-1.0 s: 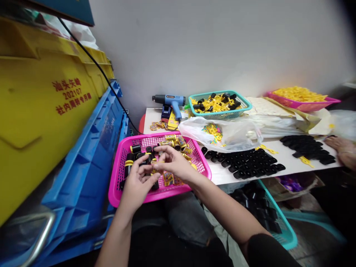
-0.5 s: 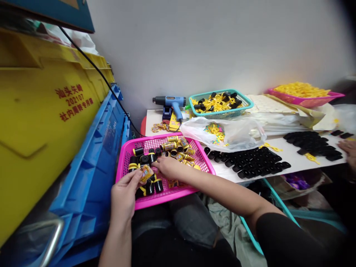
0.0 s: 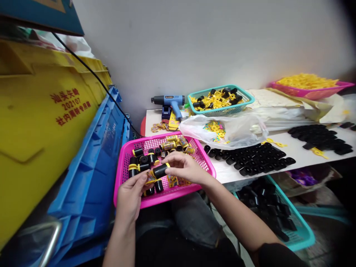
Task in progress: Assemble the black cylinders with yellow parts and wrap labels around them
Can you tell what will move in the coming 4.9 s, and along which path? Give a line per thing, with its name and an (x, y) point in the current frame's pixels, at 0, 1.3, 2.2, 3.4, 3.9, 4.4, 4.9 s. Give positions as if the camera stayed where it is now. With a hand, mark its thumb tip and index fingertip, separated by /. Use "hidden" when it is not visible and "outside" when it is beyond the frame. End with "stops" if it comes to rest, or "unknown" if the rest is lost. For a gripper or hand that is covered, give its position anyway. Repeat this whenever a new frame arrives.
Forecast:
yellow printed label sleeve: (150, 177) (156, 162) hidden hidden hidden hidden hidden
black cylinder with yellow cap: (161, 171) (158, 161) hidden hidden hidden hidden hidden
yellow printed label sleeve: hidden hidden (160, 174) (138, 179) (149, 179) (153, 182) (152, 170)
black cylinder with yellow cap: hidden hidden hidden (153, 160) (160, 173) (160, 180) (158, 167)
left hand: (148, 175)/(147, 172) (147, 167)/(140, 160) (163, 179)/(152, 165) (134, 176)/(136, 174) (143, 177)/(144, 174) (160, 184)/(155, 174) (163, 172)/(158, 163)
right hand: (166, 173)/(162, 165) (162, 168)/(163, 163) (162, 175)/(158, 169) (153, 163)/(152, 160) (163, 174)/(161, 167) (165, 178)/(158, 173) (171, 156)/(170, 162)

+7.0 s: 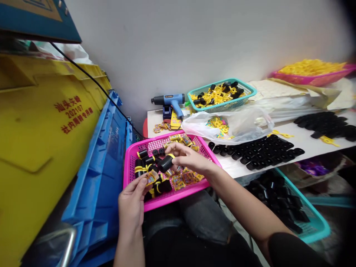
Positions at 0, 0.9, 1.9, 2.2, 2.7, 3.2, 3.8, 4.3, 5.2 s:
yellow printed label sleeve: (151, 177) (165, 186) (164, 170) hidden hidden hidden hidden hidden hidden
black cylinder with yellow cap: (166, 163) (171, 184) (169, 170) hidden hidden hidden hidden hidden hidden
yellow printed label sleeve: hidden hidden hidden hidden hidden hidden (182, 160) (143, 174) (167, 178)
black cylinder with yellow cap: hidden hidden hidden hidden hidden hidden hidden (149, 163) (177, 175)
left hand: (147, 178)/(144, 175) (173, 190)/(165, 180) (163, 174)/(163, 170) (187, 173)/(188, 162) (182, 174)/(184, 172) (184, 173)/(187, 169) (181, 168)/(174, 162) (143, 177)/(139, 175) (165, 181)/(160, 182)
right hand: (170, 163)/(166, 156) (177, 181)/(165, 175) (198, 162)/(199, 164) (190, 165)/(190, 166) (192, 160)/(190, 164) (195, 167)/(196, 167) (186, 164)/(182, 152) (150, 172)/(147, 164) (179, 174)/(176, 169)

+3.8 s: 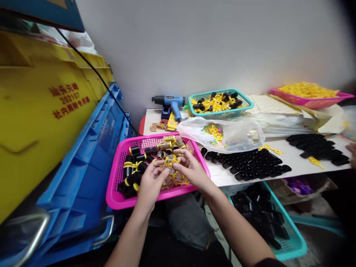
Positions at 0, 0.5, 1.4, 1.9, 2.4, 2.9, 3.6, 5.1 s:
yellow printed label sleeve: (170, 161) (130, 170) (153, 177) (155, 178) (156, 187) (157, 161) hidden hidden
black cylinder with yellow cap: hidden (139, 160) (162, 175) (162, 177) (163, 186) (160, 160) hidden hidden
left hand: (168, 168)/(163, 162) (129, 172)/(126, 170) (150, 179)/(145, 179) (159, 182)/(155, 173) (164, 186)/(160, 177) (160, 166)/(160, 159) (155, 169)/(157, 165) (130, 172)/(128, 168)
right hand: (173, 165)/(172, 153) (138, 169)/(137, 161) (165, 174)/(163, 168) (169, 175)/(159, 169) (169, 180)/(162, 173) (183, 173)/(184, 170) (181, 172)/(183, 167) (143, 152)/(141, 153)

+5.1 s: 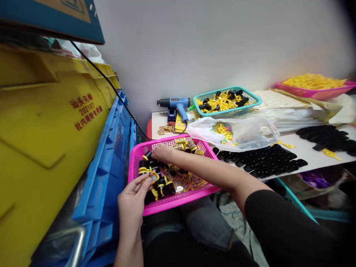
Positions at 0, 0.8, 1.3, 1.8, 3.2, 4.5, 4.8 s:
yellow printed label sleeve: (152, 177) (171, 179) (182, 180) (181, 176) hidden hidden hidden
black cylinder with yellow cap: (149, 156) (183, 175) (189, 178) (188, 173) hidden hidden hidden
yellow printed label sleeve: hidden hidden hidden hidden (196, 162) (155, 176) (168, 174)
black cylinder with yellow cap: hidden hidden hidden hidden hidden (171, 165) (181, 172)
left hand: (151, 178)/(147, 174) (171, 180)/(167, 176) (189, 183)/(181, 174) (189, 175)/(183, 168) (193, 166)/(188, 162) (151, 175)/(148, 174) (166, 174)/(161, 174)
right hand: (156, 157)/(154, 157) (187, 178)/(184, 169) (195, 182)/(187, 172) (196, 165)/(191, 168) (203, 160)/(196, 156) (173, 167)/(171, 156) (186, 175)/(184, 167)

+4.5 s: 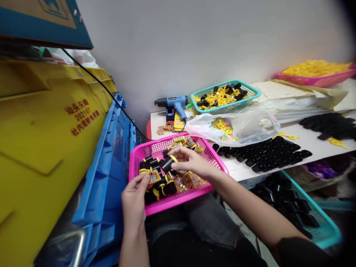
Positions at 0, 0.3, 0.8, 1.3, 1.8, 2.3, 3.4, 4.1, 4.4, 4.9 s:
yellow printed label sleeve: (154, 177) (167, 173) (174, 176) (179, 182) (178, 158) hidden hidden hidden hidden hidden
black cylinder with yellow cap: (169, 164) (179, 170) (187, 173) (187, 180) (180, 156) hidden hidden hidden hidden hidden
yellow printed label sleeve: hidden hidden hidden hidden hidden (188, 172) (151, 182) (165, 178) (178, 181) (174, 177)
black cylinder with yellow cap: hidden hidden hidden hidden hidden hidden hidden (172, 169) (183, 171) (183, 170)
left hand: (150, 175)/(147, 174) (164, 173)/(159, 173) (186, 179)/(174, 166) (193, 186)/(184, 176) (184, 160)/(179, 151) (188, 172)/(181, 164) (149, 181)/(146, 174) (156, 177)/(156, 177) (173, 178)/(171, 180) (166, 173)/(163, 175)
right hand: (170, 166)/(168, 155) (183, 173)/(183, 166) (188, 179)/(188, 169) (193, 173)/(180, 173) (199, 176)/(201, 170) (193, 175)/(188, 164) (155, 160)/(150, 158) (175, 182)/(167, 153) (183, 181)/(175, 159) (184, 181)/(182, 165)

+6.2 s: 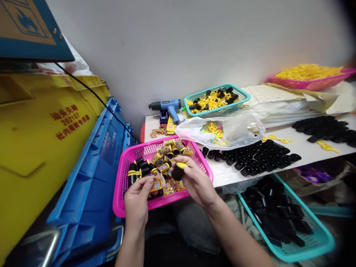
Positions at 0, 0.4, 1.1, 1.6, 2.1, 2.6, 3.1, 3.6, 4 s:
yellow printed label sleeve: (157, 182) (157, 184) (163, 184) (160, 187) (157, 178) (161, 162) hidden hidden hidden
black cylinder with yellow cap: (179, 171) (175, 174) (173, 181) (168, 185) (164, 176) (164, 160) hidden hidden hidden
yellow printed label sleeve: hidden hidden hidden hidden hidden hidden (159, 177) (128, 175) (130, 175)
left hand: (152, 178)/(151, 178) (153, 179)/(152, 178) (157, 182)/(156, 179) (169, 190)/(164, 181) (165, 176)/(161, 169) (162, 168)/(162, 162) (154, 178)/(150, 172) (125, 176)/(122, 171) (125, 178)/(126, 176)
right hand: (185, 171)/(178, 162) (181, 175)/(175, 166) (175, 182)/(172, 174) (174, 178)/(162, 174) (181, 162)/(174, 164) (186, 170)/(187, 172) (162, 174)/(160, 164) (147, 168)/(150, 165) (148, 163)/(149, 156)

